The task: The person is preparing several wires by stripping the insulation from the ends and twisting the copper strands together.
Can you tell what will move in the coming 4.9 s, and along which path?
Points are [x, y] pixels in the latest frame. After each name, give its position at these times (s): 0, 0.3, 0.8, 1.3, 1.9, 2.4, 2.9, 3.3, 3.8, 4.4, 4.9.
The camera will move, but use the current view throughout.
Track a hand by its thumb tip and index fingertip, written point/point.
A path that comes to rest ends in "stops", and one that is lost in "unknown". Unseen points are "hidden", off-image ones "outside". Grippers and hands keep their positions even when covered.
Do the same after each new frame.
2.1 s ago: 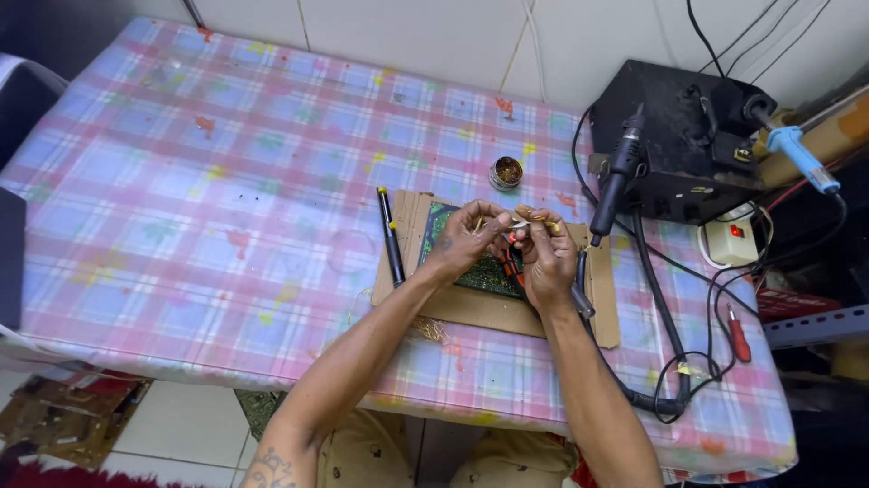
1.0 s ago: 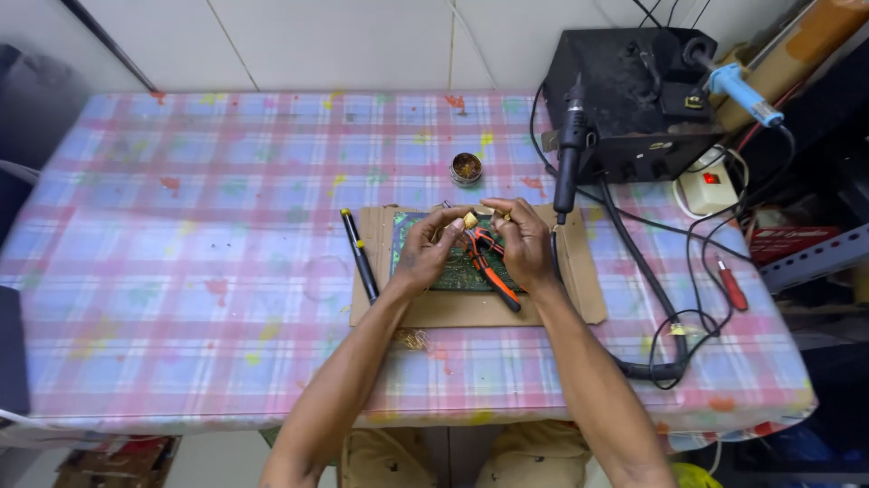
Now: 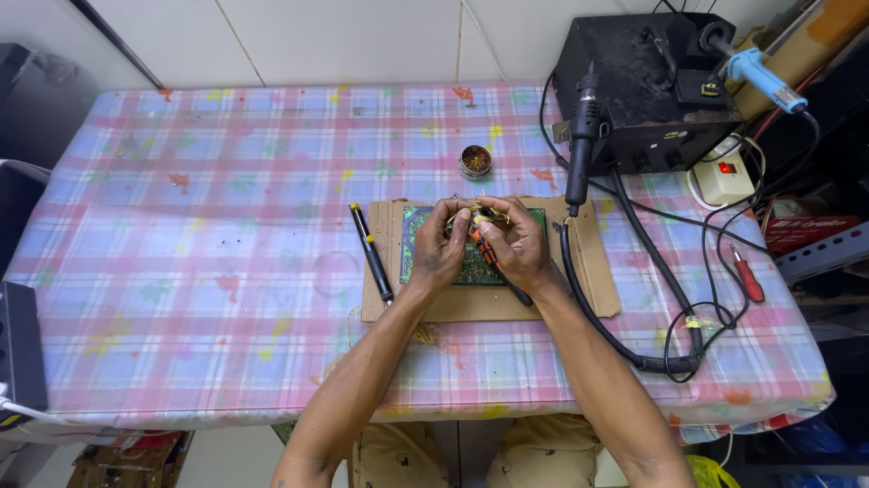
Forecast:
small yellow-taped transformer coil: [483, 214] [483, 213] [499, 205] [489, 207] [480, 208] [483, 208] [487, 215] [488, 215] [484, 218] [502, 222] [465, 214]
thin yellow wire: [494, 217] [494, 220] [513, 214] [504, 215] [496, 217] [496, 218] [502, 220] [495, 222] [495, 227] [480, 208] [454, 207]
left hand: [464, 211]/[474, 210] [454, 202]/[464, 203] [452, 212]/[463, 212] [468, 208]/[468, 212] [454, 203]/[460, 213] [424, 199]/[424, 175] [445, 200]/[440, 181] [463, 213]/[471, 194] [480, 222]/[486, 201] [421, 194]/[431, 189] [427, 198]/[430, 193]
right hand: [484, 219]/[480, 197] [481, 222]/[479, 214] [495, 210]/[503, 205] [482, 214]/[495, 202] [482, 215]/[477, 213] [483, 221]/[487, 205] [483, 220]/[485, 207] [482, 219]/[480, 201] [489, 212]/[487, 210] [498, 208]/[491, 211] [515, 206]/[503, 191]

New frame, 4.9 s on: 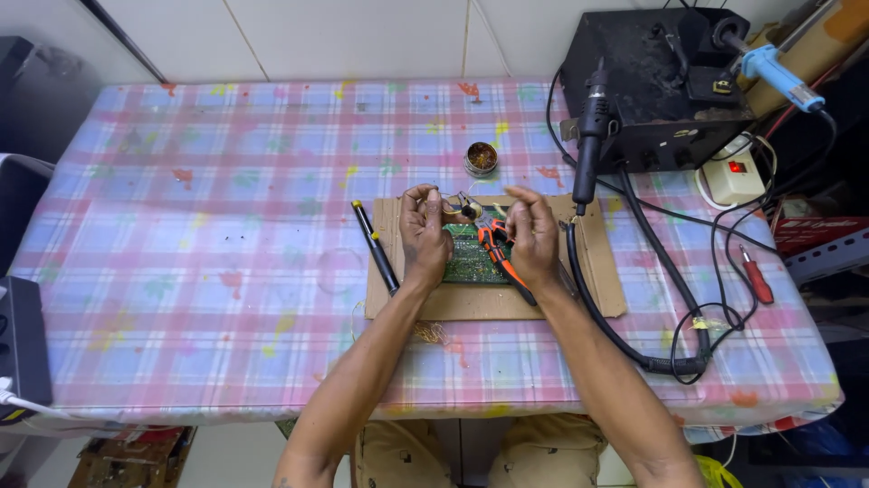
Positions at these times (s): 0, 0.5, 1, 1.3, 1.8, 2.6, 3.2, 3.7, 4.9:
small yellow-taped transformer coil: [470, 211] [491, 212] [492, 215] [494, 213] [502, 221] [505, 215] [494, 220] [500, 228] [499, 208]
thin yellow wire: [459, 205] [508, 233] [481, 228] [483, 227] [497, 236] [490, 233] [505, 232] [492, 240] [480, 224]
left hand: [431, 195]/[435, 190] [473, 219]/[475, 190] [479, 217]/[485, 221] [477, 213]/[487, 220] [488, 221]/[491, 249] [494, 235]/[468, 260] [479, 219]/[478, 244] [482, 234]/[471, 261] [473, 218]/[452, 242]
right hand: [521, 204]/[509, 189] [489, 220]/[486, 222] [510, 216]/[491, 227] [510, 209]/[490, 227] [513, 214]/[495, 237] [511, 211]/[496, 222] [496, 223]/[492, 213] [513, 209]/[495, 237] [494, 213]/[494, 212]

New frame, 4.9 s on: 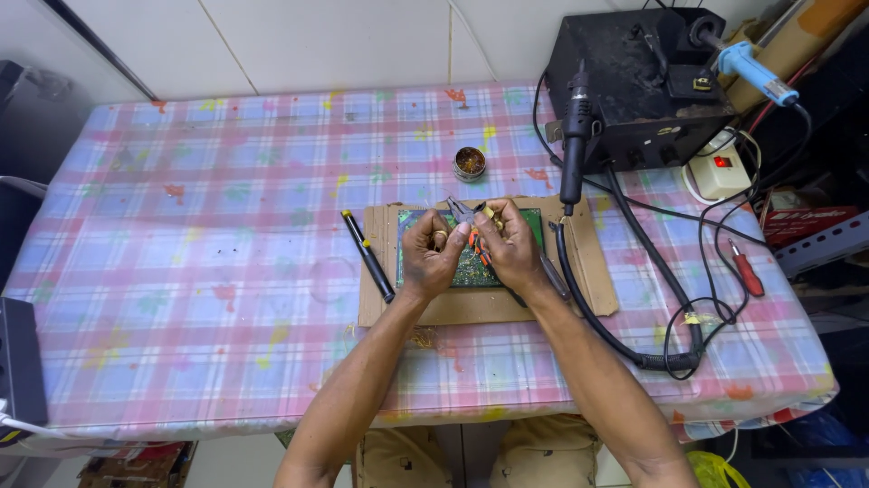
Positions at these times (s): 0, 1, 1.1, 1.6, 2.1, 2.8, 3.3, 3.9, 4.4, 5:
small yellow-taped transformer coil: [486, 211] [514, 202] [514, 201] [503, 202] [513, 202] [457, 225] [451, 226] [442, 223] [448, 221] [443, 217]
thin yellow wire: [468, 228] [496, 215] [511, 234] [427, 274] [476, 233] [474, 269] [496, 280] [479, 260] [481, 264] [477, 270]
left hand: [461, 222]/[441, 247] [428, 207]/[443, 221] [426, 207]/[435, 231] [415, 206]/[405, 228] [461, 227]/[451, 246] [462, 220]/[457, 224] [458, 223]/[452, 225] [426, 212]/[455, 224] [437, 215]/[462, 224] [432, 213]/[452, 210]
right hand: [482, 216]/[482, 216] [524, 197]/[503, 212] [525, 195]/[506, 209] [513, 198]/[492, 204] [523, 194]/[504, 206] [479, 249]/[489, 208] [501, 252]/[499, 255] [500, 213]/[497, 196] [485, 211]/[483, 198] outside

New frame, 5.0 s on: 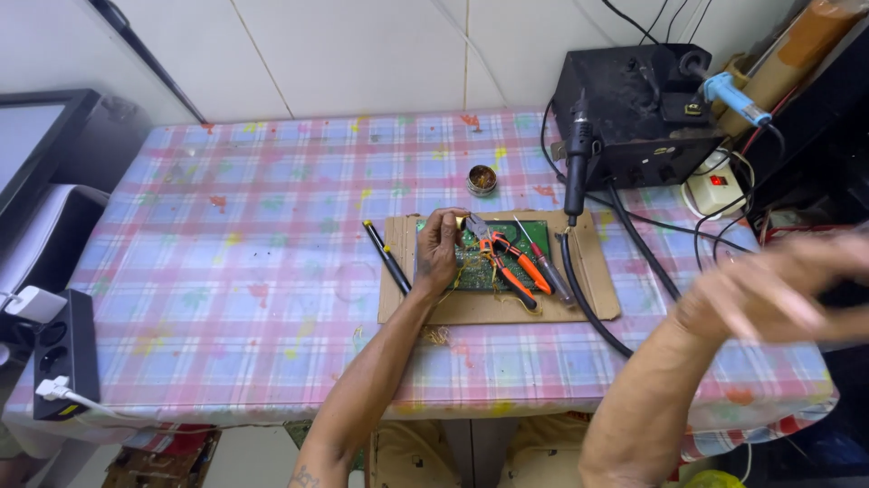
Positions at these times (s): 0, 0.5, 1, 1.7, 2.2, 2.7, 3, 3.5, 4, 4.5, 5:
small yellow-taped transformer coil: [459, 222] [467, 215] [473, 215] [476, 218] [483, 218] [486, 223] [489, 228] [451, 205] [458, 210] [466, 214] [467, 213]
clear-handled screwdriver: [546, 264] [546, 264] [546, 264] [546, 264] [546, 264] hidden hidden hidden [519, 207] [492, 177] [488, 185]
thin yellow wire: [489, 271] [473, 277] [489, 279] [493, 273] [494, 271] [492, 269] [493, 271] [473, 268] [474, 268] [470, 262] [475, 268]
left hand: [450, 219]/[467, 217] [460, 216]/[462, 207] [468, 222]/[465, 203] [473, 226]/[470, 210] [483, 233]/[479, 223] [488, 236]/[478, 208] [488, 236]/[486, 218] [452, 215]/[445, 198] [449, 212]/[456, 195] [464, 217]/[465, 197] [465, 220]/[465, 197]
right hand: outside/[868, 270] [471, 227]/[468, 200] [478, 224]/[478, 205] [487, 222]/[485, 218] [493, 222]/[492, 220] [496, 228]/[497, 225] [497, 230]/[499, 231] [490, 227]/[493, 221] [524, 229]/[521, 220] [488, 230]/[474, 205] [487, 237]/[475, 208]

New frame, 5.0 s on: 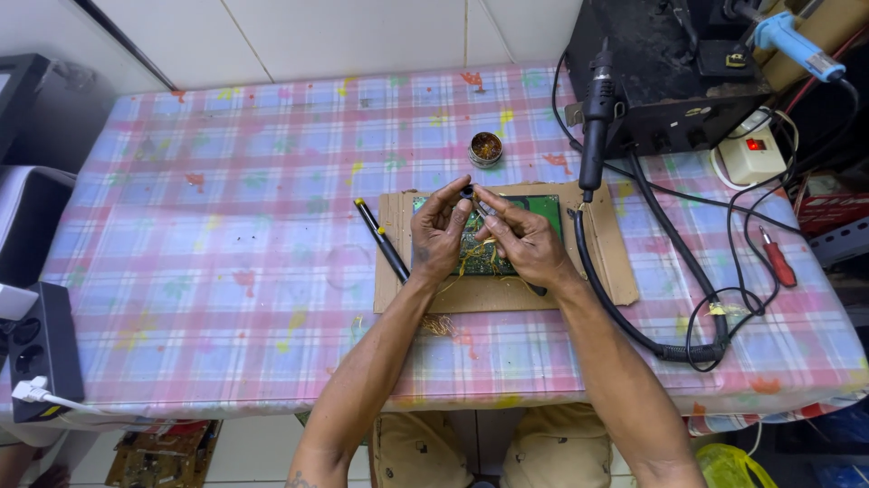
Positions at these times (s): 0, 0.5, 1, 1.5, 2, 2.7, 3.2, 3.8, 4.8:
small yellow-taped transformer coil: [467, 192] [465, 197] [466, 201] [476, 199] [476, 210] [488, 218] [471, 198] [490, 207] [496, 212]
clear-handled screwdriver: [486, 210] [481, 213] [483, 215] hidden hidden hidden hidden hidden [592, 249]
thin yellow wire: [478, 255] [475, 259] [475, 262] [486, 261] [485, 259] [487, 268] [480, 264] [490, 264] [495, 275]
left hand: [466, 201]/[465, 174] [458, 197]/[464, 183] [458, 196]/[471, 187] [480, 203]/[485, 187] [489, 218]/[471, 212] [497, 224]/[498, 192] [482, 209]/[467, 190] [489, 217]/[489, 191] [505, 225]/[498, 198]
right hand: [490, 220]/[477, 187] [491, 221]/[480, 192] [487, 216]/[471, 197] [500, 203]/[484, 184] [502, 202]/[489, 182] [529, 193]/[518, 175] [507, 218]/[506, 179] [509, 202]/[495, 182] [518, 200]/[501, 180]

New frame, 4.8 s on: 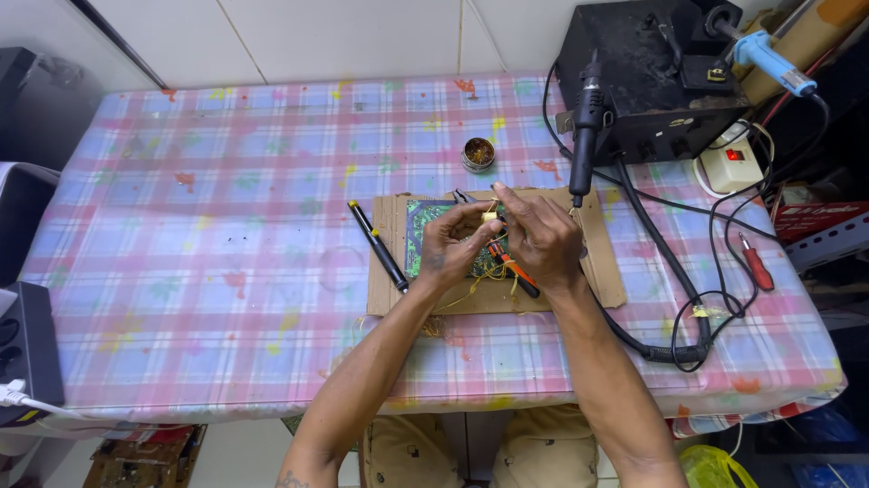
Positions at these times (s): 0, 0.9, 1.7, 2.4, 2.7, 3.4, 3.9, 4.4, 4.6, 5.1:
small yellow-taped transformer coil: [490, 217] [443, 184] [465, 197] [481, 206] [492, 215] [466, 195] [477, 205] [490, 211] [489, 214] [463, 195]
orange-handled pliers: [500, 251] [486, 217] [497, 242] stops
left hand: [499, 230]/[492, 203] [444, 189]/[440, 177] [469, 202]/[462, 190] [479, 205]/[478, 197] [494, 219]/[493, 208] [469, 199]/[465, 186] [484, 215]/[485, 197] [490, 215]/[492, 199] [489, 219]/[492, 204] [461, 196]/[458, 184]
right hand: [512, 204]/[496, 185] [487, 230]/[466, 221] [498, 217]/[498, 200] [499, 211]/[496, 205] [508, 202]/[508, 201] [498, 211]/[499, 212] [527, 184]/[529, 188] [509, 199]/[505, 202] [512, 195]/[506, 201] [503, 212]/[498, 213]

